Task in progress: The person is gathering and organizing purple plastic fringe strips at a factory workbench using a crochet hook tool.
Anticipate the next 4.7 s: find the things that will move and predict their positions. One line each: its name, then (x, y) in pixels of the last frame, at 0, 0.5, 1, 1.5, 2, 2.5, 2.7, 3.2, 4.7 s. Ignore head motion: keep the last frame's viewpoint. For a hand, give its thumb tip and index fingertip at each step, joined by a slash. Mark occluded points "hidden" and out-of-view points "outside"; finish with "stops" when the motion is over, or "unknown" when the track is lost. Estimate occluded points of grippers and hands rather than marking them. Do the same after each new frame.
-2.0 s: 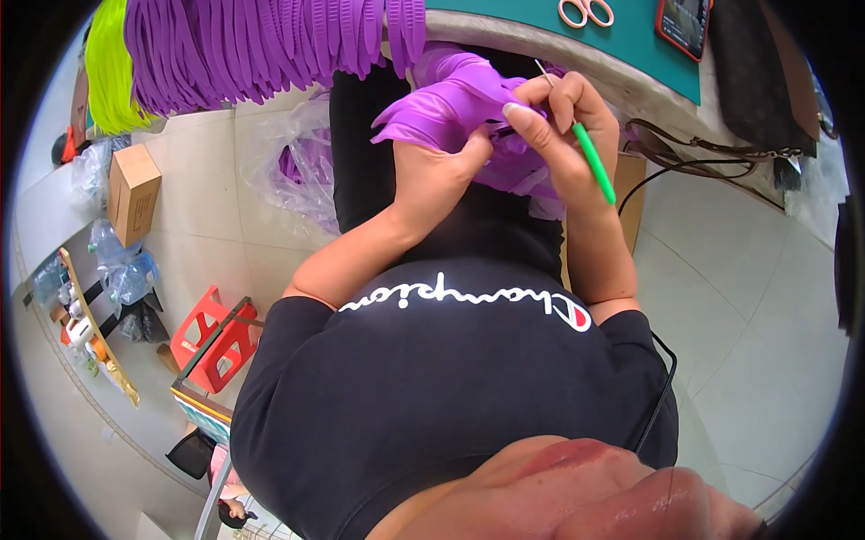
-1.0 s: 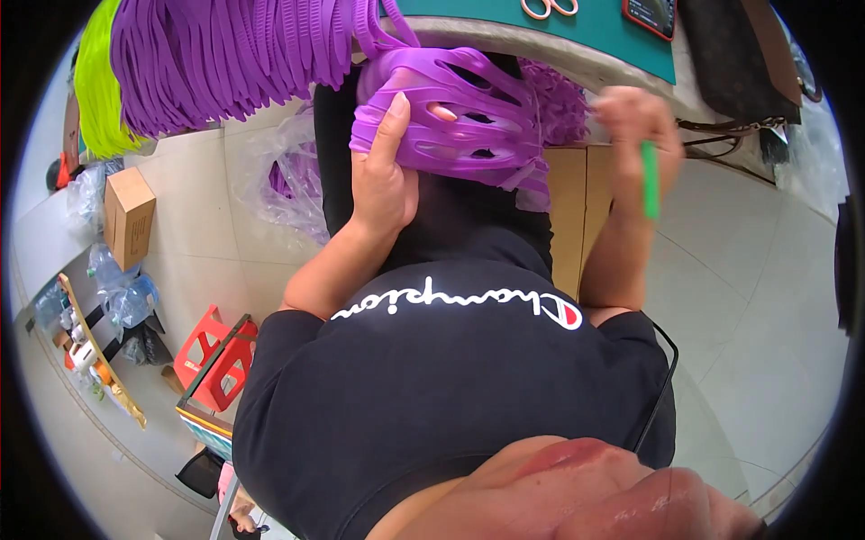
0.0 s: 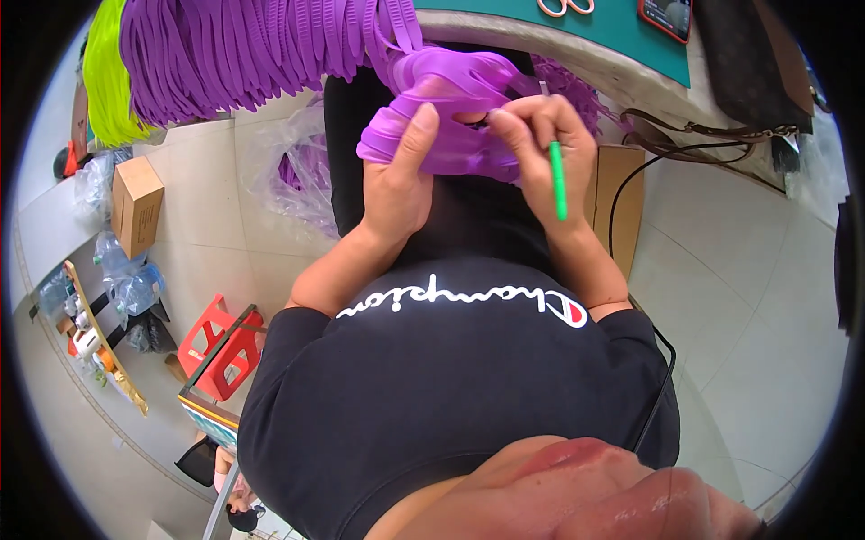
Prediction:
green-handled hook tool: (556, 162) (769, 269) (598, 176) (573, 136) (559, 146) (579, 161) (515, 164) (561, 151) (566, 106)
purple molded sheet of strips: (453, 113) (463, 109) (454, 114) (447, 108) (446, 105) (448, 108) (441, 107) (447, 109) (444, 91)
left hand: (419, 107)/(447, 85) (378, 92)/(411, 70) (453, 134)/(455, 99) (460, 130)/(463, 102) (465, 136)/(465, 108) (467, 135)/(459, 100) (469, 135)/(464, 100) (471, 138)/(466, 99) (457, 111)/(468, 92)
right hand: (504, 118)/(545, 141) (770, 219)/(767, 219) (561, 143)/(556, 128) (515, 127)/(503, 122) (497, 125)/(495, 120) (534, 109)/(527, 102) (498, 116)/(492, 102) (526, 92)/(532, 88) (509, 104)/(505, 94)

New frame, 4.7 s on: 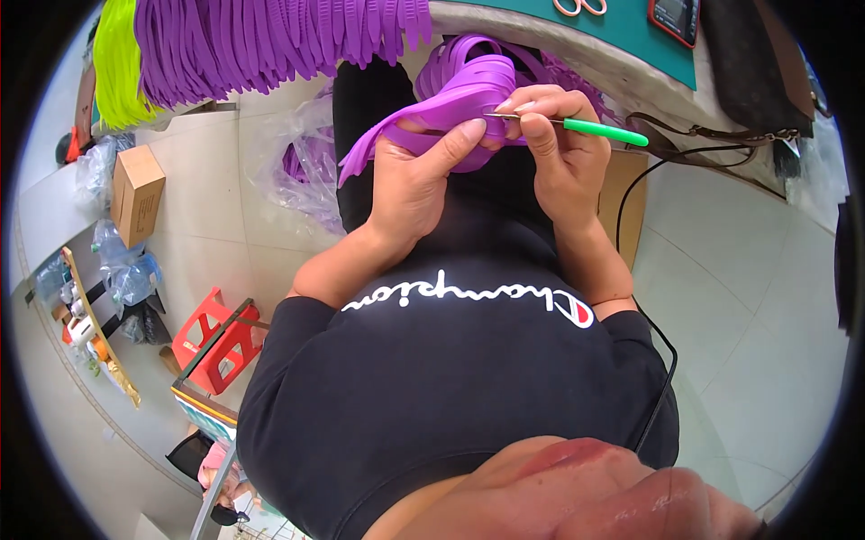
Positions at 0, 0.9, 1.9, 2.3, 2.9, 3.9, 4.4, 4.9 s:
green-handled hook tool: (585, 127) (608, 151) (560, 127) (556, 133) (581, 168) (684, 182) (576, 138) (576, 137)
purple molded sheet of strips: (466, 103) (467, 102) (459, 101) (460, 101) (476, 106) (486, 99) (471, 99) (472, 99)
left hand: (478, 123)/(490, 105) (471, 119)/(476, 94) (463, 116)/(452, 88) (464, 117)/(453, 90) (454, 104)/(486, 106) (430, 100)/(456, 63) (500, 145)/(481, 76) (499, 147)/(467, 74)
right hand: (531, 121)/(526, 110) (549, 130)/(552, 120) (517, 114)/(525, 112) (489, 112)/(523, 114) (524, 106)/(559, 127) (666, 146)/(672, 157) (536, 140)/(522, 128) (535, 136)/(520, 129)

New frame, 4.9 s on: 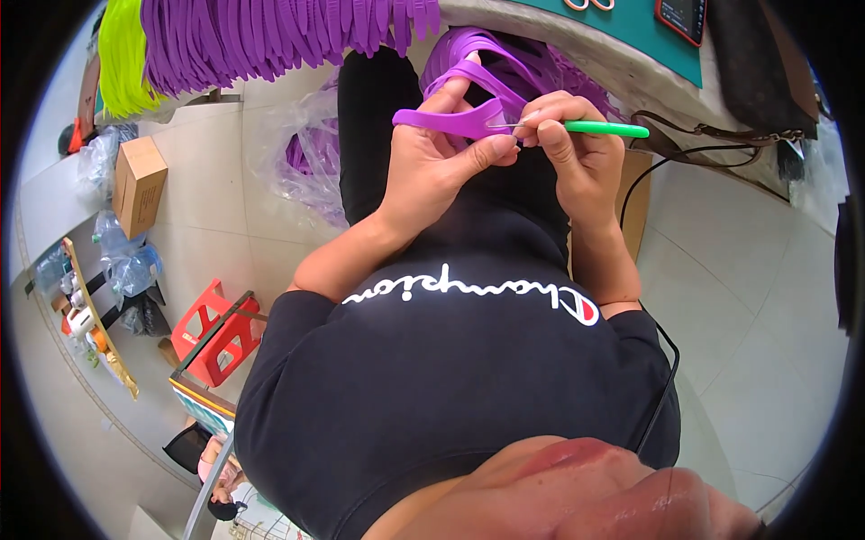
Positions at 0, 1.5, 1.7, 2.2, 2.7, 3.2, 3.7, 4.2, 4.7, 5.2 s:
green-handled hook tool: (587, 128) (582, 102) (561, 157) (579, 121) (567, 123) (542, 139) (579, 168) (570, 155) (695, 190) (552, 172)
purple molded sheet of strips: (484, 89) (487, 77) (484, 75) (485, 79) (474, 76) (472, 75) (477, 78) (478, 78) (486, 80) (480, 75)
left hand: (511, 137)/(479, 66) (494, 112)/(480, 64) (492, 114)/(472, 62) (504, 121)/(476, 58) (461, 91)/(476, 87) (468, 98)/(474, 82) (469, 94)/(474, 69) (476, 104)/(462, 56) (454, 87)/(443, 44) (478, 102)/(491, 82)
right hand: (547, 127)/(532, 120) (544, 99)/(529, 95) (516, 116)/(523, 105) (540, 85)/(532, 76) (486, 117)/(529, 101) (505, 105)/(527, 104) (524, 114)/(558, 124) (500, 119)/(541, 121) (657, 137)/(674, 153) (513, 102)/(554, 131)

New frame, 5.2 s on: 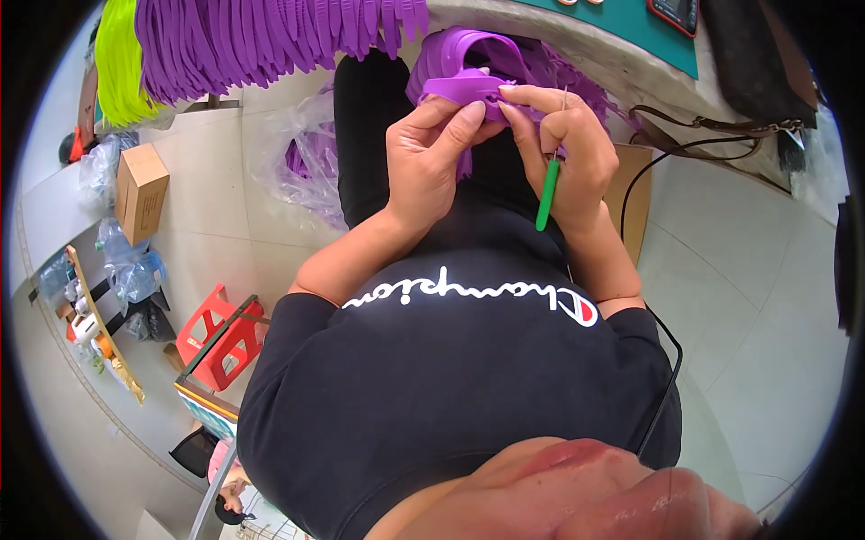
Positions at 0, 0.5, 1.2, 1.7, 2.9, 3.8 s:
green-handled hook tool: (551, 175) (541, 173) (604, 164) (758, 247) (746, 229) (666, 147)
purple molded sheet of strips: (476, 78) (478, 76) (491, 84) (494, 85) (479, 97) (529, 91)
left hand: (475, 107)/(487, 86) (486, 113)/(502, 103) (459, 99)/(479, 90) (392, 78)/(410, 59) (348, 118)/(370, 101) (461, 127)/(454, 90)
right hand: (510, 105)/(552, 134) (508, 97)/(548, 133) (597, 82)/(622, 128) (777, 226)/(766, 240) (744, 186)/(743, 199) (639, 94)/(659, 128)

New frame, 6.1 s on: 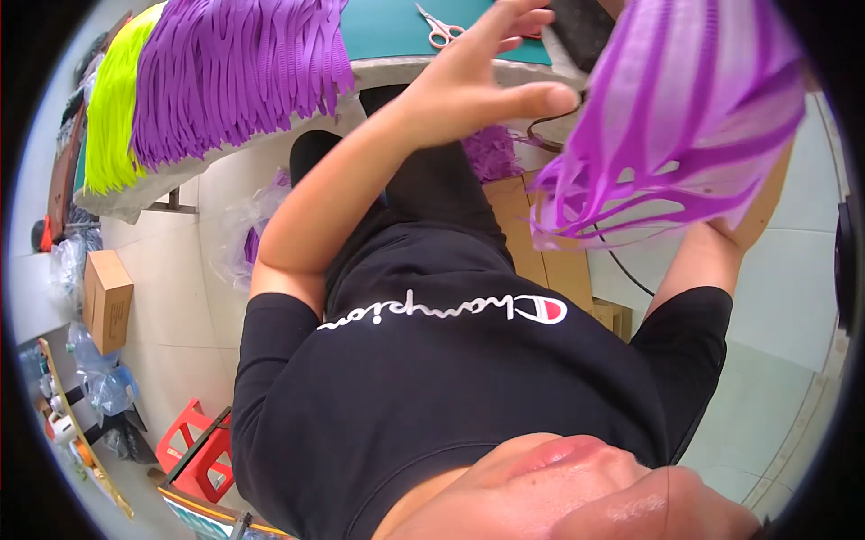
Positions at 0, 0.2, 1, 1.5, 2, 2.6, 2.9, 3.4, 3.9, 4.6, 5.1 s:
green-handled hook tool: hidden (723, 17) (535, 139) (547, 131) (514, 99) (505, 102) (511, 110) (507, 134) (576, 94) (519, 172) (514, 186)
purple molded sheet of strips: (676, 128) (570, 105) (445, 142) (440, 144) (425, 149) (418, 149) (418, 149) (418, 154) (435, 158) (428, 165) (427, 168)
left hand: (581, 85)/(555, 2) (637, 77)/(611, 50) (430, 113)/(437, 101) (424, 113)/(420, 100) (422, 117)/(422, 113) (422, 122)/(423, 115) (421, 123)/(422, 118) (422, 132)/(420, 122) (438, 157)/(435, 153) (429, 131)/(434, 138) (429, 133)/(434, 138)

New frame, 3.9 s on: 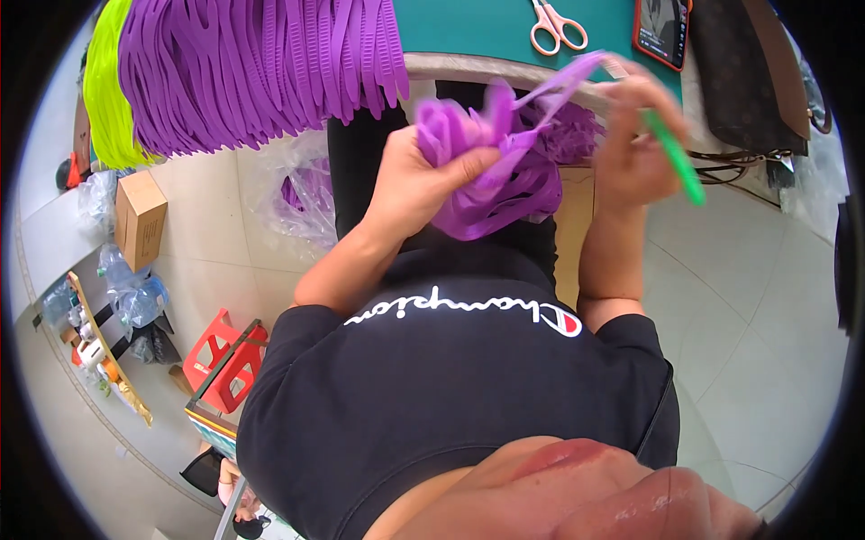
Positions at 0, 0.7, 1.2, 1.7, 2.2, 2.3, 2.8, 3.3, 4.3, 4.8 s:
green-handled hook tool: (669, 146) (576, 214) (566, 224) (564, 233) (544, 185) (615, 175) (697, 225) hidden hidden hidden
purple molded sheet of strips: (489, 165) (480, 169) (478, 172) (479, 173) (480, 170) (481, 170) (476, 174) (458, 172) (503, 176) (509, 193)
single purple strip: hidden hidden hidden hidden hidden hidden (615, 214) (720, 225) hidden hidden
left hand: (494, 153)/(491, 144) (487, 131)/(493, 135) (487, 133)/(492, 136) (485, 132)/(493, 138) (484, 132)/(484, 136) (482, 131)/(483, 137) (450, 121)/(455, 117) (376, 123)/(402, 116) (505, 214)/(508, 196) (509, 228)/(516, 212)
right hand: (640, 93)/(640, 84) (534, 171)/(546, 165) (525, 173)/(533, 169) (523, 176)/(530, 174) (529, 171)/(528, 164) (569, 164)/(562, 158) (671, 211)/(685, 204) (794, 270)/(792, 265) unknown

